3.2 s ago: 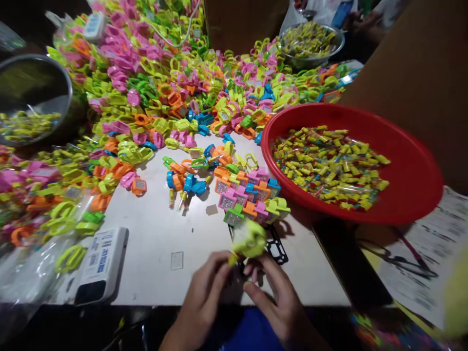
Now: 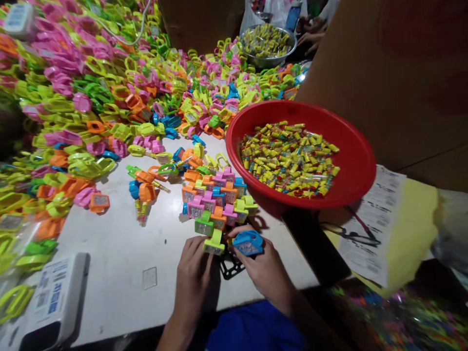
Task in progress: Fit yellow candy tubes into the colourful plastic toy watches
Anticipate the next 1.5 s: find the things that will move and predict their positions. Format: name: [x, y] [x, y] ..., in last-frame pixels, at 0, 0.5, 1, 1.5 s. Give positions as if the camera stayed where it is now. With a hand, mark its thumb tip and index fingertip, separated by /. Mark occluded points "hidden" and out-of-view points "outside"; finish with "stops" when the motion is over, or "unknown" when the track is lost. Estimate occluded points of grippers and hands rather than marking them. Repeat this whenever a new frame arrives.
blue toy watch with candy tube: hidden [243, 245] [235, 243] [233, 237]
left hand: [214, 248]/[220, 245] [211, 250]/[219, 246] [212, 250]/[217, 247] [204, 251]/[210, 239]

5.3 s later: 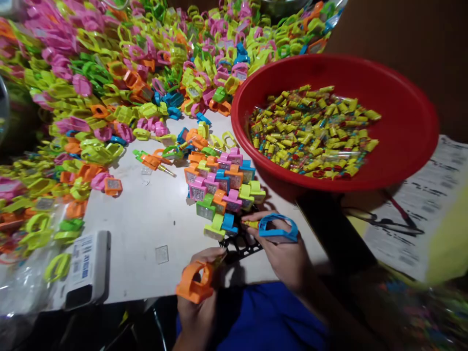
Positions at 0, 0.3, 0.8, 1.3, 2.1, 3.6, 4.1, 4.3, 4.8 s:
blue toy watch with candy tube: hidden [259, 224] [244, 221] [246, 222] [241, 211] stops
orange toy watch with candy tube: [196, 281] [207, 271] [208, 260] [206, 271] [224, 253] [224, 240] stops
orange toy watch with candy tube: [151, 161] [151, 161] [151, 161] [151, 161] [151, 161] [179, 226] [290, 265] [276, 256] [253, 241]
black plastic holder rack: [243, 246] [243, 246] [243, 246] [243, 246] [244, 250] [250, 230] stops
left hand: [215, 271]/[212, 261] [218, 265]/[219, 250] [217, 262]/[218, 247] [215, 265]/[217, 249] [214, 258]/[224, 247] [174, 260]/[177, 252] [213, 273]/[211, 260] [219, 247]/[219, 232] [220, 247]/[225, 238]

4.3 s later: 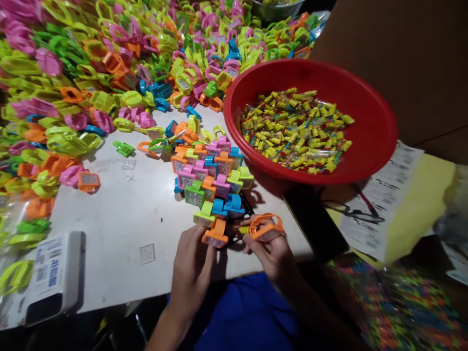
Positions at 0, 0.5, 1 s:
orange toy watch with candy tube: [264, 246] [241, 231] [235, 229]

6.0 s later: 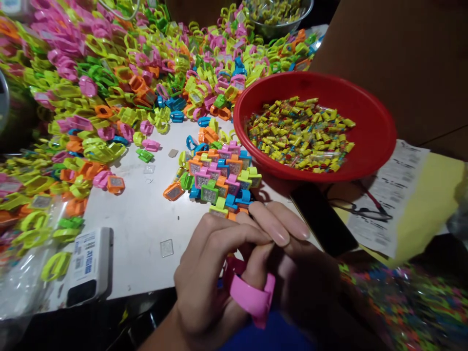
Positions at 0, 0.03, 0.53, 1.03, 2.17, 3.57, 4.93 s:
pink toy watch with candy tube: [250, 291] [251, 290] [261, 293] [260, 288] [318, 266] hidden [253, 192]
orange toy watch with candy tube: [173, 191] [173, 191] [173, 191] [173, 191] [173, 191] [173, 191] [274, 252]
left hand: [268, 246]/[269, 240] [269, 244]/[270, 240] [276, 241]/[279, 242] [275, 239]/[277, 232] [311, 259]/[311, 246] [242, 199]/[254, 172] unknown
right hand: [284, 244]/[292, 243] [285, 246]/[298, 242] [298, 246]/[300, 240] [286, 233]/[294, 241] unknown

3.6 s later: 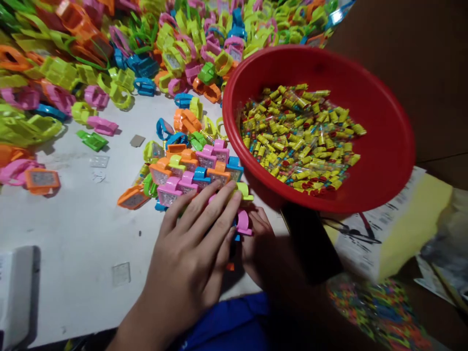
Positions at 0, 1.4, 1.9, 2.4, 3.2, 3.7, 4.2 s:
orange toy watch with candy tube: [134, 197] outside [256, 269] [256, 217] [251, 216] stops
green toy watch with candy tube: [150, 185] [150, 185] hidden hidden [150, 191] [88, 260] outside
black plastic holder rack: [240, 243] [240, 243] [240, 243] [240, 243] [236, 248] [219, 254] [229, 258]

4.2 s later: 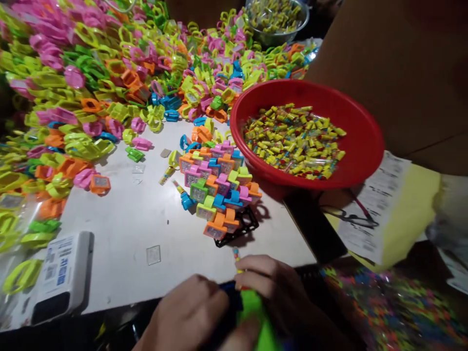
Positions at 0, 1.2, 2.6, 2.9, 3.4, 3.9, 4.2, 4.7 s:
green toy watch with candy tube: [257, 320] [244, 219] [243, 215] stops
blue toy watch with candy tube: [187, 201] [187, 201] [187, 201] [187, 205] [238, 293] [272, 223] [258, 223] [254, 220]
right hand: [249, 283]/[234, 274] [243, 231]/[236, 212] [249, 227]/[240, 219] [263, 233]/[250, 232] [244, 274]/[228, 252] [259, 217]/[258, 217] [257, 221]/[249, 214] [256, 222]/[243, 215]

